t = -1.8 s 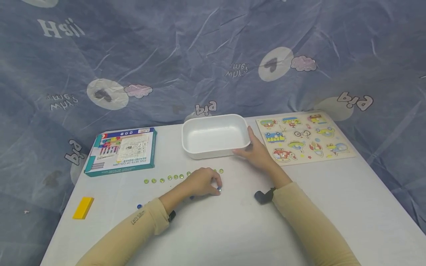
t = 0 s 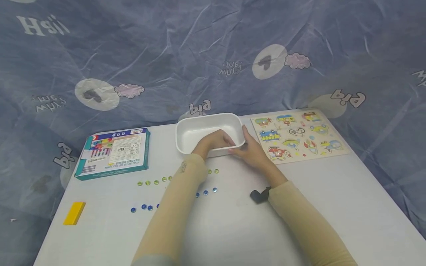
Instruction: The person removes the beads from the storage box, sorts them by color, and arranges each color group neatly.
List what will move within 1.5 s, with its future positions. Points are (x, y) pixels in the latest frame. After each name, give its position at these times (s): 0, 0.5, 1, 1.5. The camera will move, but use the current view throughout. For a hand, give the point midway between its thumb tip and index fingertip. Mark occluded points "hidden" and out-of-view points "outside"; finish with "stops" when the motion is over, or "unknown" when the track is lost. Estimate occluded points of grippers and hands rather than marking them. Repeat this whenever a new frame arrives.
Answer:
green glass bead: hidden hidden (230, 144) (225, 169)
left hand: (239, 148) (240, 143) (237, 144) (231, 171)

